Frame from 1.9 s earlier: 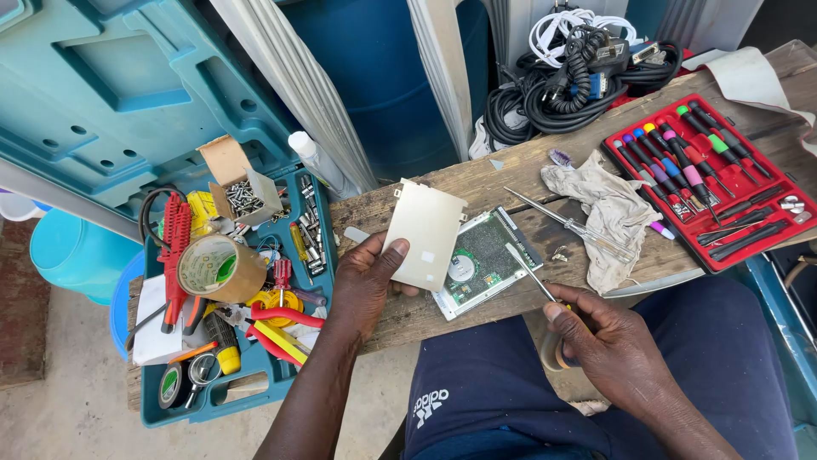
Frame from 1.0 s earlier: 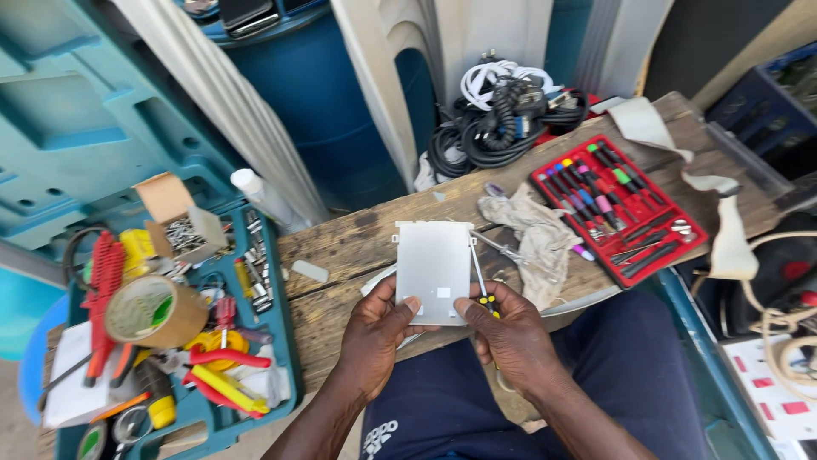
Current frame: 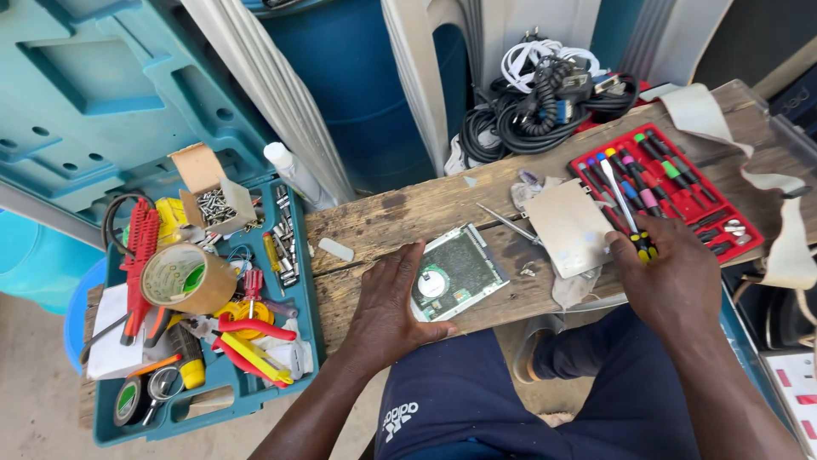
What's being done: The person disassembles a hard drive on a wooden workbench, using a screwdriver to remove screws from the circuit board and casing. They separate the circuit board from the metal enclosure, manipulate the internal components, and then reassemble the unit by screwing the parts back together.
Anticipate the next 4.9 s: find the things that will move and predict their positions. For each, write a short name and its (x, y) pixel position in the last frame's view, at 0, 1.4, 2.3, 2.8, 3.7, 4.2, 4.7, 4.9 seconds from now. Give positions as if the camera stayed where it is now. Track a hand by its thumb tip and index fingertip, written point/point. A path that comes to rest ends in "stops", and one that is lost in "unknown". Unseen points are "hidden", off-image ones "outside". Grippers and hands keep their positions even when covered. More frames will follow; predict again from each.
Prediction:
yellow and black screwdriver: (633, 230) (482, 279) (505, 279) (515, 274) stops
hard drive with green circuit board: (454, 273) (395, 267) (408, 265) (439, 266) (462, 270) (460, 267) (449, 269) (446, 271)
thin grey foam sheet: (462, 266) (462, 266) (462, 266) (469, 270) (464, 281) (464, 276) (440, 277) (425, 281)
left hand: (454, 331)/(424, 241) (391, 297)/(402, 273) (416, 309)/(405, 311) (438, 247)/(441, 236) (457, 235)/(450, 231) (448, 248)/(445, 250) (413, 268)/(409, 268) (394, 265)/(393, 268)
right hand: (614, 238)/(637, 218) (469, 292)/(474, 269) (493, 291)/(498, 278) (500, 283)/(506, 269) stops

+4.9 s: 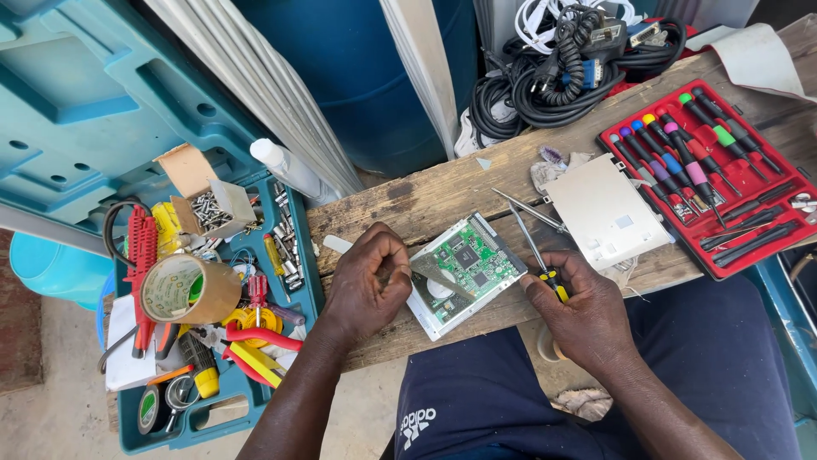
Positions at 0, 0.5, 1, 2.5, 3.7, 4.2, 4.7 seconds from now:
yellow and black screwdriver: (545, 272) (553, 278) (556, 282) (493, 290) (363, 301) stops
thin grey foam sheet: (439, 277) (423, 291) (426, 292) (372, 279) (387, 297) (365, 301) (343, 306)
long clear-handled screwdriver: (555, 226) (555, 226) (555, 226) (555, 226) (539, 220) (526, 220) (490, 257)
left hand: (403, 269)/(402, 272) (380, 295)/(381, 291) (384, 285)/(382, 287) (373, 328)/(385, 307) (378, 307)/(372, 280) (376, 271)/(381, 251) (418, 249)/(429, 240)
right hand: (528, 278)/(531, 262) (526, 285)/(528, 280) (523, 286)/(520, 280) (488, 316)/(492, 273) (543, 234)/(539, 218) (525, 225)/(537, 227) (485, 266)/(482, 248)

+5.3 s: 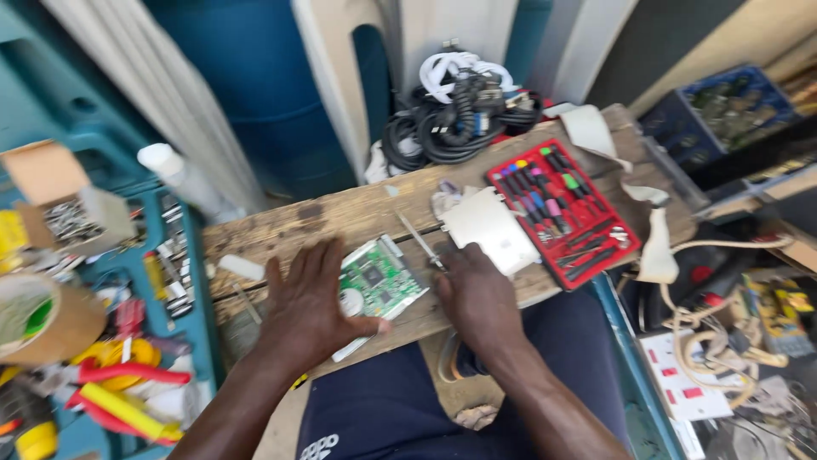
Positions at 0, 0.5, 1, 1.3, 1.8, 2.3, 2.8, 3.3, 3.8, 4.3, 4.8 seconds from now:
hard drive with green circuit board: (377, 286) (391, 286) (377, 289) (378, 290) (376, 294) (374, 296) (371, 296) (366, 301) (355, 302) (342, 313) (334, 316)
long clear-handled screwdriver: (433, 258) (398, 269) stops
pink and black precision screwdriver: (551, 206) (551, 206) (543, 167) (416, 267) (406, 299) (416, 297) (410, 296) (400, 306) (418, 303) (423, 306) (417, 307)
left hand: (389, 325)/(342, 244) (386, 339)/(378, 242) (382, 345)/(364, 251) (384, 341)/(364, 253) (383, 342)/(364, 254) (382, 341)/(364, 255) (383, 342)/(365, 256) (382, 345)/(364, 256) (422, 303)/(438, 286) (443, 309)/(419, 291) (437, 307)/(423, 286)
right hand: (436, 276)/(440, 260) (535, 184)/(556, 168) (549, 168)/(558, 148) (459, 243)/(469, 232) (436, 287)/(452, 267) (420, 281)/(458, 275) (413, 283)/(444, 274) (407, 304)/(424, 287) (425, 297)/(428, 269) (424, 282)/(442, 278) (416, 275)/(442, 272)

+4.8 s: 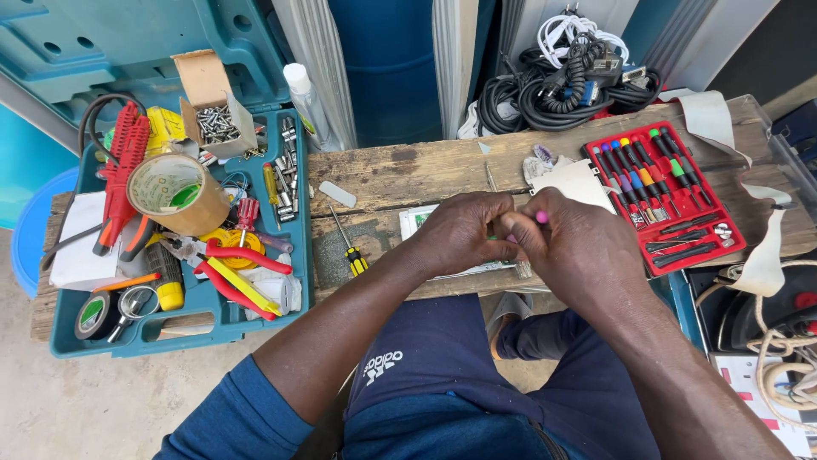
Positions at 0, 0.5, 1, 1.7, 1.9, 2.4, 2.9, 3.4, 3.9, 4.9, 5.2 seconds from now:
hard drive with green circuit board: (440, 227) (451, 250) (452, 252) (465, 230) (464, 227) (476, 225) (476, 225) (476, 225) (458, 236) (465, 239) (468, 237)
pink and black precision screwdriver: (525, 229) (520, 223) (523, 223) (528, 237) (535, 240) (537, 262) (605, 215) (681, 216) (551, 185) (496, 178) (495, 178)
left hand: (522, 255)/(511, 233) (520, 243)/(507, 229) (520, 247)/(510, 232) (493, 251)/(489, 251) (495, 248)/(487, 250) (525, 227)/(521, 223) (526, 225)/(529, 218) (472, 196)/(475, 184) (452, 207)/(460, 197) (474, 220)/(480, 201) (475, 221)/(482, 193)
right hand: (512, 216)/(535, 221) (518, 213)/(544, 207) (509, 227)/(520, 211) (540, 239)/(534, 221) (553, 241)/(548, 225) (533, 220)/(517, 225) (586, 211)/(585, 223) (656, 212)/(662, 211) (561, 167)/(555, 167) (488, 165)/(502, 172) (482, 174)/(491, 175)

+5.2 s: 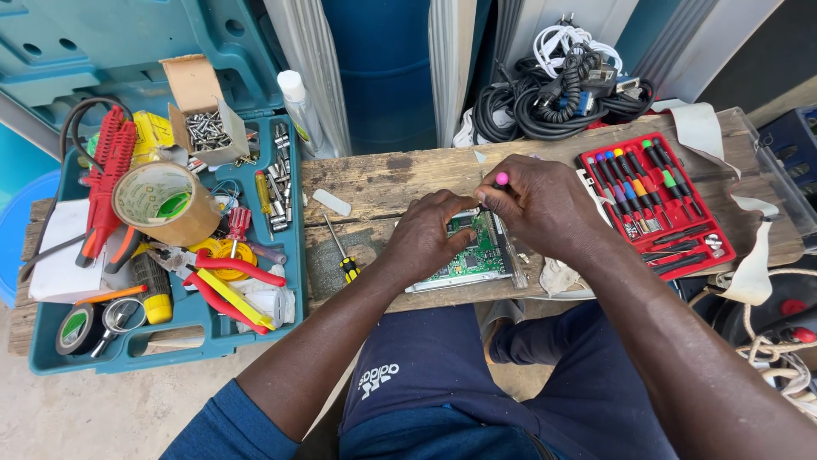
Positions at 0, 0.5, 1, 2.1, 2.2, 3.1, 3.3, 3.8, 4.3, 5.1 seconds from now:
pink and black precision screwdriver: (492, 192) (495, 187) (484, 186) (505, 183) (504, 183) (508, 196) (508, 195) (502, 194) (510, 196) (548, 203)
left hand: (471, 233)/(477, 204) (490, 202)/(504, 195) (480, 204)/(473, 208) (512, 210)/(507, 176) (499, 200)/(508, 185) (482, 218)/(486, 216) (484, 221)/(483, 215) (485, 219)/(480, 216) (485, 219)/(481, 217) (482, 211)/(472, 216)
right hand: (478, 187)/(487, 189) (478, 193)/(487, 192) (466, 191)/(480, 192) (490, 181)/(493, 162) (505, 177)/(504, 140) (516, 191)/(500, 175) (507, 179)/(502, 167) (495, 179)/(516, 167) (517, 177)/(505, 167) (575, 188)/(577, 161)

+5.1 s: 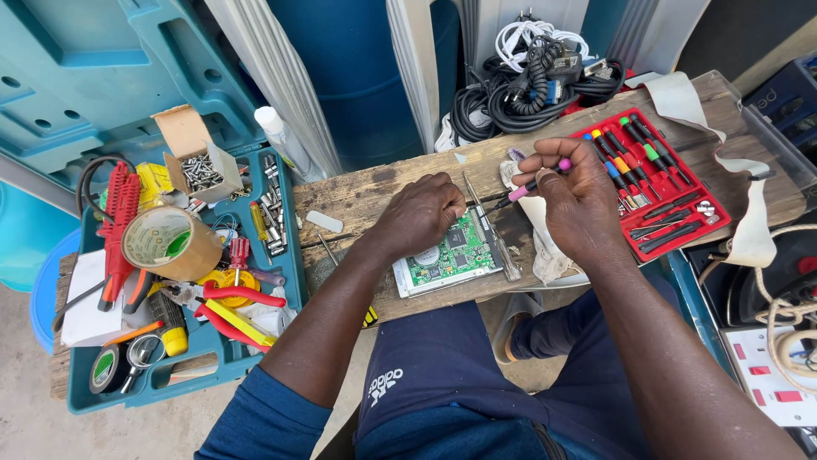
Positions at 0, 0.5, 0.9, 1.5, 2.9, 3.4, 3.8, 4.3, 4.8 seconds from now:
hard drive with green circuit board: (447, 254) (446, 254) (447, 256) (447, 256) (439, 253) (435, 256) (435, 256) (433, 255) (425, 260)
pink and black precision screwdriver: (520, 193) (523, 205) (524, 212) (562, 267) (406, 206) (396, 206) (396, 205) (394, 201) (391, 199)
left hand: (462, 209)/(454, 215) (461, 214)/(459, 218) (462, 214)/(454, 215) (514, 200)/(519, 198) (397, 242)/(404, 226) (391, 223)/(403, 217) (393, 227)/(404, 222) (389, 224)/(404, 220) (391, 209)/(401, 182)
right hand: (543, 174)/(540, 148) (539, 173)/(539, 150) (539, 178)/(540, 158) (527, 202)/(523, 202) (388, 183)/(389, 192) (383, 193)/(393, 202) (380, 192)/(390, 200) (377, 195)/(397, 197) (367, 196)/(386, 192)

